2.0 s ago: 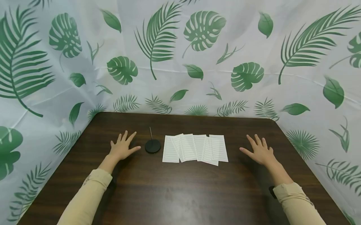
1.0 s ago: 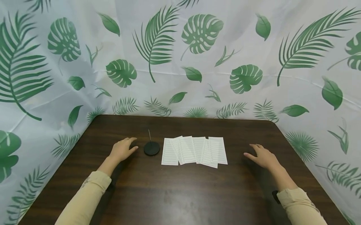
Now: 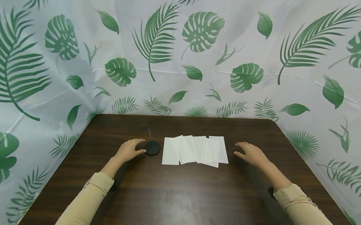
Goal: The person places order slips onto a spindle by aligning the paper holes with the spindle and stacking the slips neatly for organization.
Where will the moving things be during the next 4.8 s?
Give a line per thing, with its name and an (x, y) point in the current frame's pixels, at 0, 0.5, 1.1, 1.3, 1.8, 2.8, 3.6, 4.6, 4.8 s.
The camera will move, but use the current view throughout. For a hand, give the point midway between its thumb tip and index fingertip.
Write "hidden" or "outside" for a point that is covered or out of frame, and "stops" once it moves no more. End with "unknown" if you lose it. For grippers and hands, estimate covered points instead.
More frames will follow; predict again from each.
left hand: (152, 145) (156, 147) stops
right hand: (240, 149) (233, 150) (223, 148) (218, 148) (207, 147) (180, 144) (172, 148) (169, 150) (167, 151)

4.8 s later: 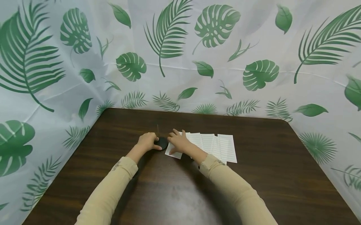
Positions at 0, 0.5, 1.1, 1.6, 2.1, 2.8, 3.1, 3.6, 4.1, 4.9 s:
white lined order slip: (175, 146) (170, 146) (172, 142) (177, 139) (180, 139) (182, 142) (184, 142) (183, 143) (183, 138) (182, 140)
left hand: (167, 143) (167, 143) (167, 143) (167, 143) (173, 143) (187, 141) (188, 142) (187, 140) (185, 137) (182, 133)
right hand: (175, 148) (173, 146) (174, 141) (179, 139) (182, 139) (183, 141) (185, 142) (193, 141) (198, 141) (195, 145)

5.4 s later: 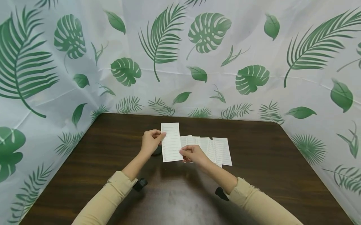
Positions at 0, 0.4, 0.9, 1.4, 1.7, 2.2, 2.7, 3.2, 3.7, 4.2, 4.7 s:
white lined order slip: (171, 142) (167, 137) (162, 131) (161, 135) (161, 137) (161, 137) (161, 139) (161, 140) (161, 147) (161, 151) (162, 155)
left hand: (171, 134) (165, 128) (159, 120) (159, 124) (159, 126) (159, 126) (159, 127) (159, 128) (160, 136) (161, 140) (161, 144)
right hand: (186, 151) (183, 146) (178, 141) (176, 145) (176, 146) (175, 147) (175, 149) (175, 151) (175, 157) (174, 161) (174, 165)

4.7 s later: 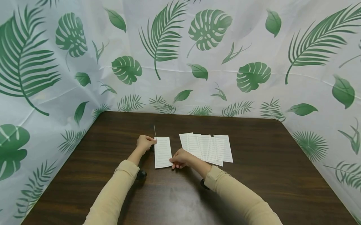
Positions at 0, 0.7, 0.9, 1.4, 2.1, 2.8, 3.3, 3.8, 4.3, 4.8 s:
right hand: (176, 162) (177, 164) (178, 166) (179, 167) (189, 165) (205, 159) (217, 151) (227, 143) (232, 134) (233, 138)

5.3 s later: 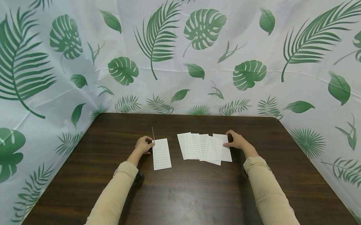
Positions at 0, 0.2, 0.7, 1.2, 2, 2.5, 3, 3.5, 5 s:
white lined order slip: (223, 148) (223, 147) (221, 146) (222, 142) (223, 139) (223, 138) (215, 139) (206, 139) (184, 146)
left hand: (160, 141) (160, 141) (160, 142) (161, 141) (158, 137) (156, 139) (155, 140) (156, 142) (186, 141)
right hand: (231, 140) (231, 141) (230, 142) (231, 139) (233, 134) (229, 134) (222, 134) (213, 135) (193, 144)

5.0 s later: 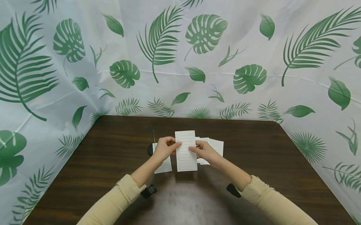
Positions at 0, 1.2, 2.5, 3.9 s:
white lined order slip: (186, 151) (168, 136) (161, 139) (161, 139)
left hand: (186, 144) (166, 125) (160, 127) (160, 128)
right hand: (194, 147) (182, 145) (174, 146) (173, 147)

